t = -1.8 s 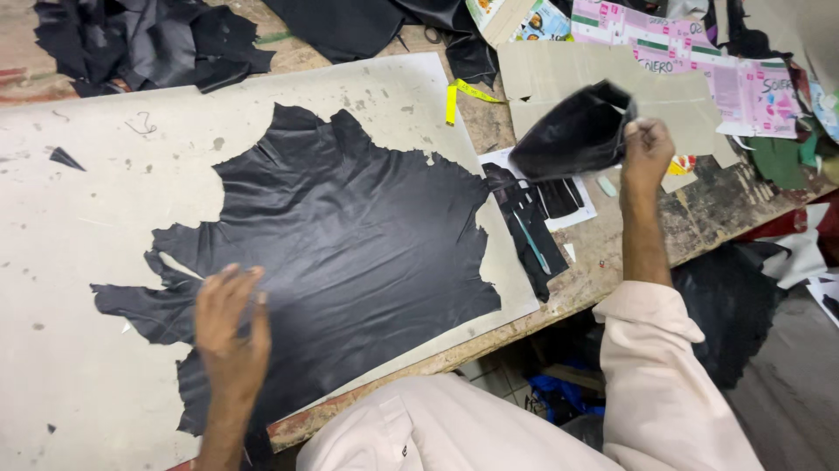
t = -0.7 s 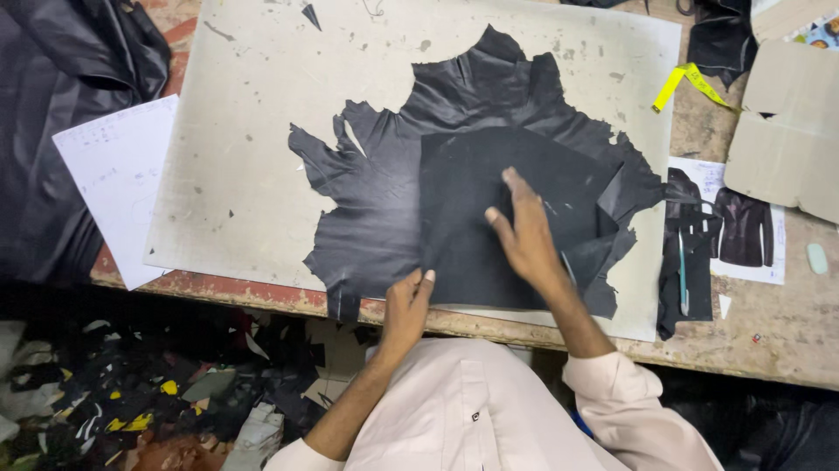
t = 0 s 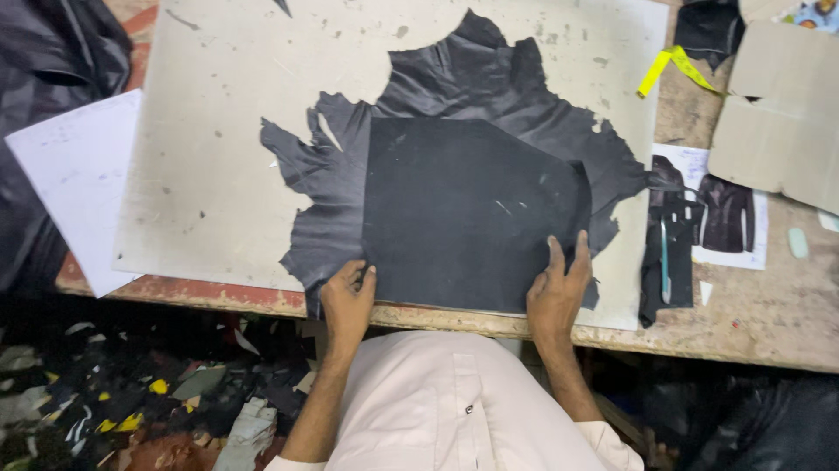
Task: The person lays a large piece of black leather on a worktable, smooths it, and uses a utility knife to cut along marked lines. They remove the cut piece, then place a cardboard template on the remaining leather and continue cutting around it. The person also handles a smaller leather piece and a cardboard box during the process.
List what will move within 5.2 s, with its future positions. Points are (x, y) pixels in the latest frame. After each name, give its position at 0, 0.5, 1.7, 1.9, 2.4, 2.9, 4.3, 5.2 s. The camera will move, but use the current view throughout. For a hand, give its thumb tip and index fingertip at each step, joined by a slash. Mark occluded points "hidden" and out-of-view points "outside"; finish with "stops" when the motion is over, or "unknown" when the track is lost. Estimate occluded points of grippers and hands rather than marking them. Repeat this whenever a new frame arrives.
rectangular black leather panel: (472, 213) (468, 219) (448, 205) stops
left hand: (372, 269)/(361, 261) (373, 233)/(358, 216) (462, 220)/(416, 185) (465, 215)/(417, 179) (470, 211)/(421, 175) (437, 276)/(429, 258) (447, 289)/(424, 265) (442, 293)/(420, 269)
right hand: (549, 270)/(553, 240) (614, 249)/(631, 234) (564, 162)/(562, 152) (565, 158)/(560, 149) (562, 285)/(552, 267) (597, 308)/(578, 285) (562, 323)/(562, 291) (641, 298)/(644, 280)

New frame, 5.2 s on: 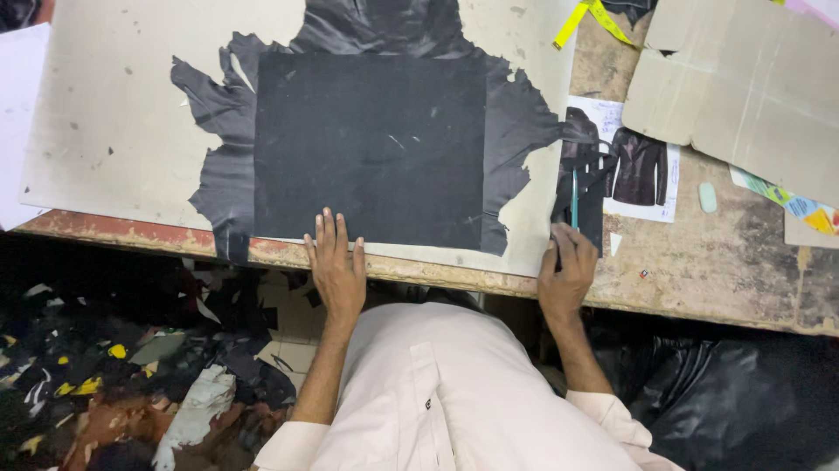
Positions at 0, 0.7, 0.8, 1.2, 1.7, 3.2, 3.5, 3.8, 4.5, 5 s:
teal utility knife: (574, 199) (575, 191) (576, 194) (609, 177) (524, 130) (486, 253) (482, 294) (515, 198) (359, 53) (284, 53)
left hand: (361, 241)/(339, 216) (409, 236)/(402, 209) (419, 244)/(416, 217) (422, 206)/(425, 182) (473, 152)/(474, 76) (473, 166)/(484, 76) (470, 166)/(482, 75) (472, 158)/(483, 77) (350, 123)/(295, 72) (353, 127)/(287, 72)
right hand: (552, 247)/(553, 229) (567, 208)/(579, 193) (568, 207)/(580, 197) (598, 198)/(614, 189) (518, 144)/(528, 116) (478, 279)/(489, 247) (479, 308)/(488, 279) (516, 215)/(514, 184) (370, 63)/(360, 51) (295, 63)/(277, 44)

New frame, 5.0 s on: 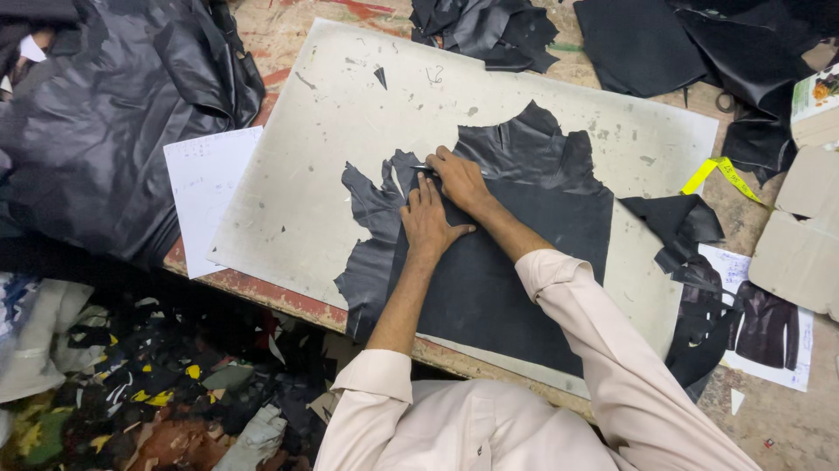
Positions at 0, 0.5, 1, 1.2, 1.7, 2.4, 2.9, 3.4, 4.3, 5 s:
teal utility knife: (433, 169) (440, 166) (545, 187) (599, 198) (669, 215) (419, 209) (416, 188) (391, 309) (628, 315) (651, 317)
left hand: (472, 232)/(427, 180) (467, 233)/(420, 178) (465, 231)/(417, 175) (465, 231)/(417, 175) (462, 216)/(422, 167) (451, 168)/(448, 169) (444, 183)/(450, 166) (449, 182)/(454, 167) (448, 184)/(441, 169) (439, 182)/(433, 166)
right hand: (438, 176)/(427, 161) (446, 176)/(434, 159) (556, 199)/(539, 178) (610, 209)/(592, 192) (681, 238)/(673, 216) (422, 219)/(433, 199) (418, 197)/(428, 180) (391, 317)/(403, 298) (623, 323)/(641, 316) (563, 302)/(597, 291)

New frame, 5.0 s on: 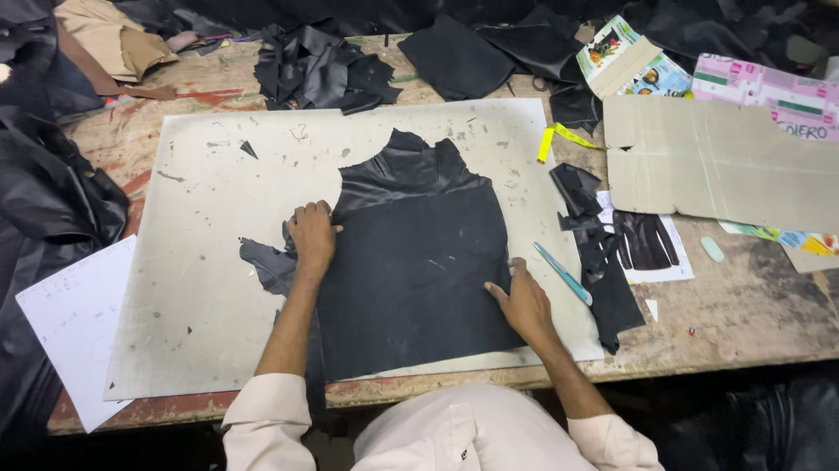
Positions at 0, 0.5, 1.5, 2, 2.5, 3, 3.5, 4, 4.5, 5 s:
ragged black leather hide: (387, 242) (388, 178) (389, 185) (345, 225) (331, 302) (257, 238) (284, 10) (320, 76) stops
rectangular black leather panel: (417, 279) (376, 287) (529, 318) (542, 19) (452, 54) (446, 62) stops
black leather scrap strips: (600, 268) (600, 268) (600, 268) (600, 268) (600, 268) (600, 268) (591, 248) (572, 223) (568, 243) (551, 239)
left hand: (341, 225)/(329, 214) (349, 236)/(338, 231) (361, 207)/(354, 204) (315, 265)/(310, 262) (314, 372)/(297, 367) (234, 240)/(220, 227) (290, 84)/(270, 50) (369, 243)/(369, 210) (399, 272)/(403, 254) (551, 258)/(576, 212)
right hand: (490, 287)/(513, 266) (409, 313)/(404, 282) (556, 262)/(547, 238) (518, 15)/(509, 6) (455, 111)/(443, 76) (668, 214)/(662, 200) (597, 238)/(600, 227) (556, 215)/(568, 183) (558, 246)/(559, 224) (581, 248)/(572, 221)

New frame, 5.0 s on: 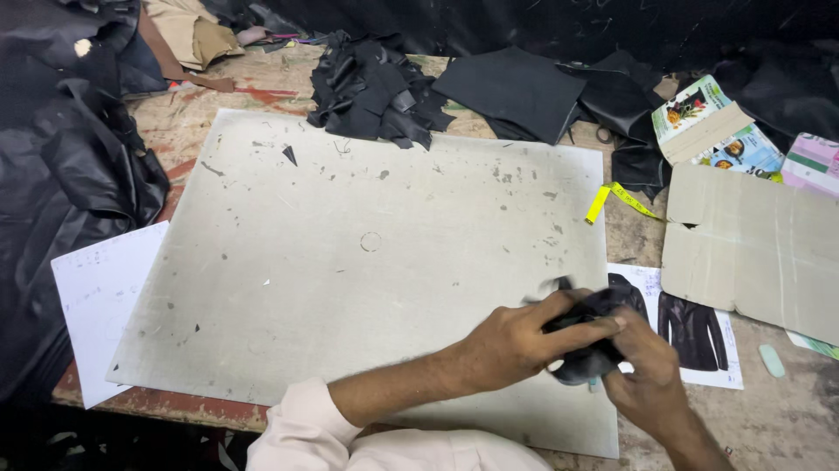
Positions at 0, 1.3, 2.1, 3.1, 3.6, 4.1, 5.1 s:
black leather scrap strips: (583, 334) (335, 353) (295, 444) hidden hidden hidden hidden
large black leather hide: (66, 196) (66, 196) (66, 196) outside outside outside (439, 300)
left hand: (579, 354)/(619, 317) (303, 368)/(304, 335) (290, 464)/(292, 462) outside unknown
right hand: (616, 341)/(611, 311) (531, 358)/(542, 327) (368, 389)/(371, 348) (250, 434)/(244, 413) outside/(49, 470) outside (602, 416)/(603, 394)

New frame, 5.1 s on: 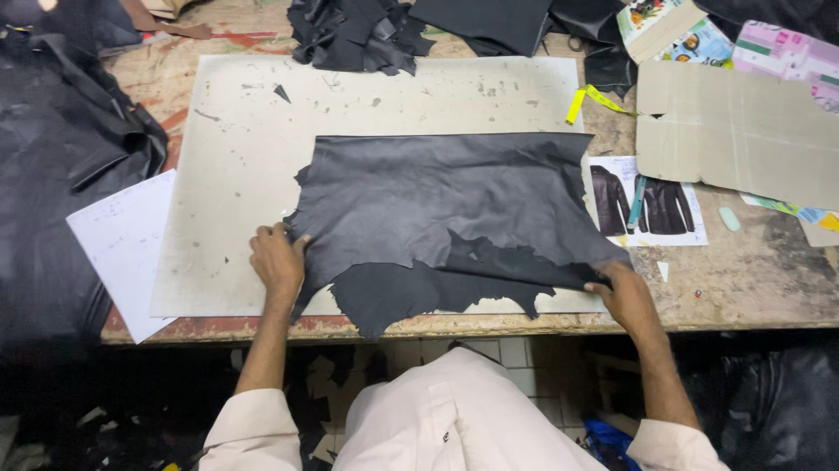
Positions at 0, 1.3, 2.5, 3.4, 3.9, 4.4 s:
large black leather hide: (439, 222) (426, 364) (423, 181) (422, 190) stops
left hand: (307, 244)/(289, 236) (197, 310)/(238, 291) (291, 234)/(297, 234) (511, 315)/(515, 275) (455, 344)/(455, 329) (502, 334)/(494, 316)
right hand: (595, 290)/(594, 272) (766, 360)/(745, 332) (593, 274)/(590, 262) (594, 298)/(588, 273) (592, 338)/(594, 314) (487, 312)/(480, 285)

